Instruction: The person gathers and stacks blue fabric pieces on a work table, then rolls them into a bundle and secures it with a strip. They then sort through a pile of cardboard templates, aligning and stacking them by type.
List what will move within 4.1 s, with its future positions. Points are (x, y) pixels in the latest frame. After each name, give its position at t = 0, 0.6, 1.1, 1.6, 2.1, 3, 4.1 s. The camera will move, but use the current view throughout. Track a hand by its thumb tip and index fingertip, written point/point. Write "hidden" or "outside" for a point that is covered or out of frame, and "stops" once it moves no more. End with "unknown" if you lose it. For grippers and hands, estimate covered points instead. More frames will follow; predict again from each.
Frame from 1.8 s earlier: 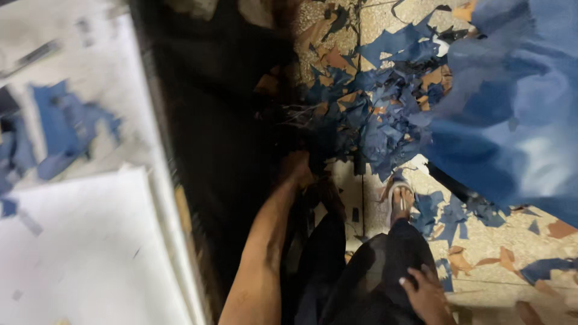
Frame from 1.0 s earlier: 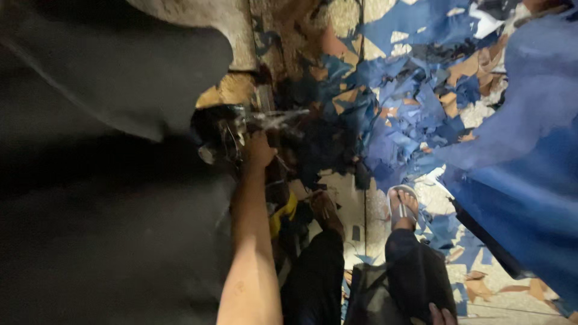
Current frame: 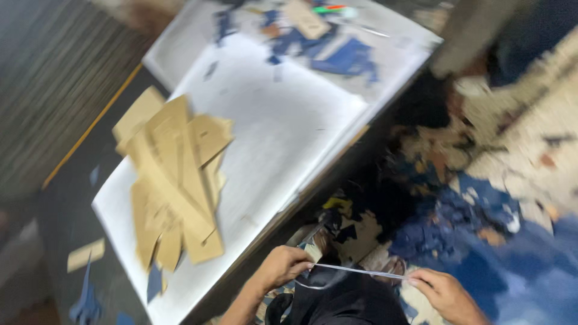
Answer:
thin white tie strip: (359, 270) (200, 269) (194, 256) (306, 155) (261, 124) (247, 128) (259, 118)
long narrow straight cardboard template: (172, 185) (172, 185) (172, 185) (162, 227) (144, 223) (236, 129) (233, 114)
left hand: (311, 270)/(310, 266) outside (187, 273)/(192, 269) (158, 221)/(145, 222) (103, 225)/(103, 218) (222, 151)/(210, 146) (215, 147)/(216, 145)
right hand: (411, 282)/(409, 277) (239, 192)/(229, 175) (197, 240)/(196, 243) (244, 97)/(247, 100) (260, 123)/(261, 122) (245, 129)/(243, 131) (249, 142)/(246, 139)

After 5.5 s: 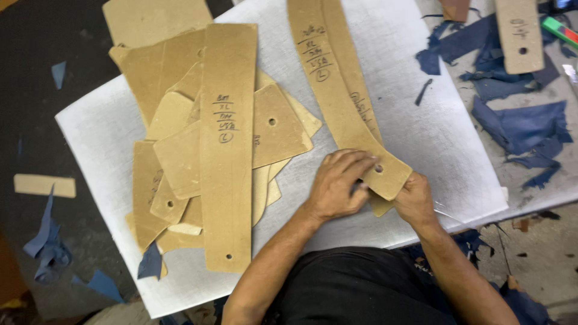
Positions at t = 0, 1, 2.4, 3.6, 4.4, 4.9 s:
thin white tie strip: (443, 209) (388, 178) (464, 227) (455, 220) (437, 202) (422, 206)
long narrow straight cardboard template: (348, 63) (363, 116) (366, 104) (386, 214) (403, 201) (389, 208)
long curved cardboard template: (330, 90) (332, 105) (331, 88) (324, 70) (336, 71) (322, 82)
long wide tapered cardboard template: (228, 144) (239, 160) (444, 82) (387, 93) (390, 93) (368, 97)
left hand: (368, 185)/(376, 162) (239, 155)/(210, 129) (456, 214)/(466, 187) (373, 180)/(370, 178) (373, 188)/(368, 186) (357, 187)/(356, 183)
right hand: (387, 183)/(383, 176) (389, 180)/(384, 175) (355, 191)/(356, 178) (403, 176)/(400, 166) (531, 274)/(503, 272) (518, 122)/(519, 117)

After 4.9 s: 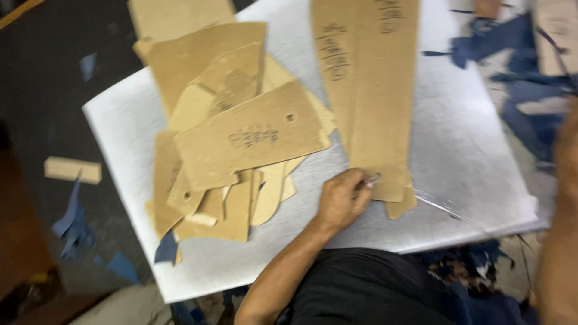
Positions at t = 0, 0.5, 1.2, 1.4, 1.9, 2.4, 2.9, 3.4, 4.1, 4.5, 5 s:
thin white tie strip: (435, 204) (455, 227) (463, 226) (454, 222) (415, 204) (416, 224) (431, 215) (439, 215) (412, 233) (415, 248) (426, 236)
long narrow straight cardboard template: (401, 206) (387, 214) (390, 209) (388, 211) (398, 212) hidden hidden hidden hidden hidden hidden
long curved cardboard template: (334, 72) (330, 57) (322, 1) (328, 6) (325, 19) (323, 21) outside (338, 29) (303, 38) (319, 47) (330, 35)
long wide tapered cardboard template: (383, 90) (381, 79) (388, 18) (393, 20) (389, 36) (373, 47) (394, 58) (408, 54) (353, 54) (377, 105) (386, 56)
notched cardboard template: (251, 137) (228, 146) (372, 133) (373, 134) (320, 161) (295, 151) (328, 160) (298, 110) (260, 147) (275, 158) (283, 155)
short narrow rectangular cardboard template: (233, 95) (233, 95) (233, 95) (233, 95) (233, 95) (239, 120) (345, 118) (384, 117) (364, 120) (379, 124) (389, 115)
small blue fabric scrap: hidden hidden (219, 153) (219, 153) (219, 153) (219, 153) (219, 153) (219, 153) (219, 153) (216, 146) (76, 154)
wide cardboard template with pointed corner: (166, 181) (166, 181) (166, 181) (166, 181) (166, 181) (166, 181) (166, 181) (166, 181) (166, 181) (166, 181) (184, 192)
left hand: (368, 182)/(367, 178) (320, 170)/(310, 133) (355, 185)/(370, 169) (358, 192)/(366, 159) (369, 190)/(366, 186) (212, 176)/(199, 165) (305, 190)/(307, 177) (352, 177)/(340, 144) (301, 181)/(297, 172) (174, 152)/(177, 144) (221, 186)/(187, 161)
right hand: (546, 118)/(548, 112) (377, 180)/(373, 174) (393, 166)/(384, 168) (393, 168)/(384, 167) (428, 190)/(438, 172) (368, 199)/(365, 187) (366, 191)/(361, 181) (377, 194)/(369, 189) (351, 193)/(350, 186) (359, 199)/(356, 192) (362, 197)/(359, 188)

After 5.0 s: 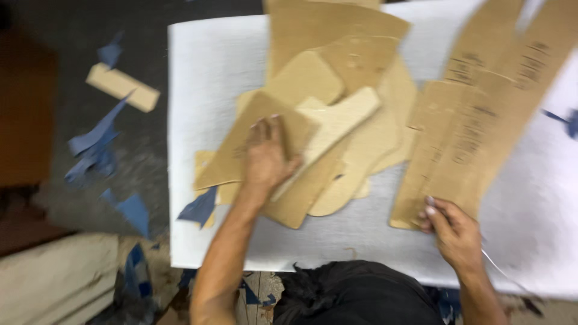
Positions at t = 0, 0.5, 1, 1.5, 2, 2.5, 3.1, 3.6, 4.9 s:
thin white tie strip: (495, 265) (522, 270) (518, 265) (497, 257) (509, 251) (510, 249) (503, 257) (514, 255) (502, 246)
long curved cardboard template: (474, 50) (493, 45) (477, 54) (462, 51) (486, 46) (476, 53) (467, 56) (484, 50) (475, 45)
long wide tapered cardboard template: (524, 90) (562, 70) (551, 68) (521, 66) (556, 63) (548, 65) (528, 65) (555, 65) (539, 58)
notched cardboard template: (423, 144) (433, 124) (445, 100) (431, 101) (448, 98) (438, 108) (426, 129) (435, 135) (424, 128)
short narrow rectangular cardboard template: (470, 144) (486, 119) (504, 90) (480, 89) (506, 87) (504, 86) (484, 91) (508, 85) (497, 78)
wide cardboard template with pointed corner: (257, 144) (489, 147) (471, 171) (454, 163) (459, 163) (420, 146) (415, 170) (424, 169) (414, 166)
pale tapered cardboard template: (339, 122) (339, 122) (339, 122) (339, 122) (329, 136) (478, 153) (467, 155) (479, 155) (488, 127)
small pale rectangular cardboard template: (310, 106) (310, 106) (310, 106) (310, 106) (310, 106) (310, 106) (310, 106) (384, 133) (462, 159)
left hand: (298, 153)/(271, 114) (442, 189)/(468, 182) (456, 216)/(462, 199) (426, 209)/(420, 201) (300, 181)/(291, 168) (443, 200)/(436, 171) (366, 174)/(357, 155) (332, 172)/(329, 161) (291, 117)/(288, 87)
right hand: (431, 211)/(427, 202) (457, 210)/(449, 207) (454, 216)/(449, 208) (445, 216)/(443, 203) (448, 208)/(444, 199) (440, 212)/(433, 209) (435, 209)/(430, 201) (443, 210)/(439, 201) (443, 212)/(439, 204)

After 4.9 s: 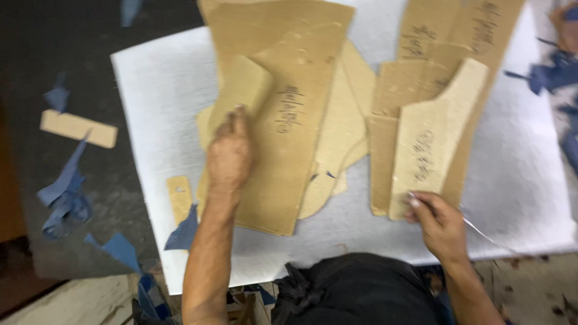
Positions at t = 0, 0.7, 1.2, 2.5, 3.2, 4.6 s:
thin white tie strip: (479, 231) (490, 231) (485, 233) (483, 234) (492, 245) (497, 249)
long curved cardboard template: (420, 32) (427, 36) (423, 37) (435, 5) (433, 10) (443, 1)
long wide tapered cardboard template: (483, 36) (498, 43) (491, 38) (490, 32) (488, 30) (500, 25)
notched cardboard template: (387, 122) (401, 88) (402, 91) hidden hidden (406, 17)
short narrow rectangular cardboard template: (444, 63) (453, 67) (450, 67) (440, 62) (441, 51) (445, 52)
pale tapered cardboard template: (447, 113) (456, 93) (459, 97) (444, 81) (443, 76) (451, 71)
rounded pocket cardboard template: (239, 99) (415, 161) (412, 163) hidden hidden hidden
large cardboard template with angled end: (280, 126) (280, 126) (280, 126) (397, 127) (393, 115) (387, 213)
large long cardboard panel template: (289, 20) (289, 20) (289, 20) (289, 20) (289, 20) (364, 94)
left hand: (247, 135)/(236, 106) (389, 175)/(386, 149) (416, 201)/(412, 195) (380, 172)/(408, 155) (415, 201)/(413, 194) (350, 116)/(373, 107)
right hand: (418, 205)/(414, 196) (425, 202)/(417, 205) (433, 208)/(428, 202) (424, 185)/(417, 175) (430, 194)/(425, 186) (422, 178)/(414, 181)

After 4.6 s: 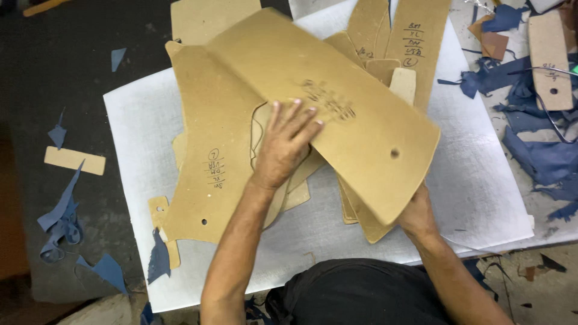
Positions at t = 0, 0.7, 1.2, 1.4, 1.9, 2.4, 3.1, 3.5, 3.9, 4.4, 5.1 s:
thin white tie strip: (461, 245) (463, 245) (380, 186) (389, 190) (378, 182) (460, 240) (370, 188) (371, 182) (450, 240) (372, 183) (370, 189)
long curved cardboard template: (368, 29) hidden hidden hidden (371, 15) hidden hidden hidden hidden hidden hidden
long wide tapered cardboard template: (420, 41) (414, 48) (375, 51) (380, 44) (417, 44) (413, 54) (393, 66) (407, 56) (397, 55) stops
pale tapered cardboard template: (404, 84) (404, 88) (394, 95) (403, 94) (402, 94) (400, 94) (396, 93) (401, 92) (390, 84) (394, 86) (400, 89)
large cardboard template with angled end: (366, 221) (378, 228) (376, 229) (382, 235) (377, 234) (374, 228) (376, 240) (374, 238) (370, 232) (378, 235) (376, 236)
large long cardboard panel template: (330, 113) (357, 108) (351, 114) (363, 117) (362, 119) (363, 165) (363, 229) (360, 227) (357, 219) (364, 223) (362, 227)
large bodice-shaped cardboard template: (215, 144) (215, 144) (215, 144) (218, 140) (254, 134) (376, 119) (360, 121) (364, 121) (353, 106) (363, 118) (364, 118)
tiny cardboard tag template: hidden hidden hidden hidden hidden (233, 149) (233, 149) (258, 131) (353, 166) (205, 218) (143, 255)
left hand: (299, 131)/(316, 122) (377, 197)/(372, 169) (367, 186)/(363, 179) (244, 181)/(221, 167) (222, 192)/(223, 177) (348, 152)/(335, 131) (323, 164)/(311, 156) (265, 149)/(258, 134) (350, 177)/(355, 169) (210, 218)/(208, 213) (187, 189)/(183, 172)
right hand: (383, 183)/(378, 186) (387, 185)/(380, 180) (387, 191)/(384, 178) (388, 195)/(383, 187) (380, 190)/(375, 183) (396, 186)/(393, 179) (378, 195)/(374, 186) (376, 187)/(372, 181) (372, 182)/(365, 181) (377, 189)/(372, 184) (376, 193)/(371, 190)

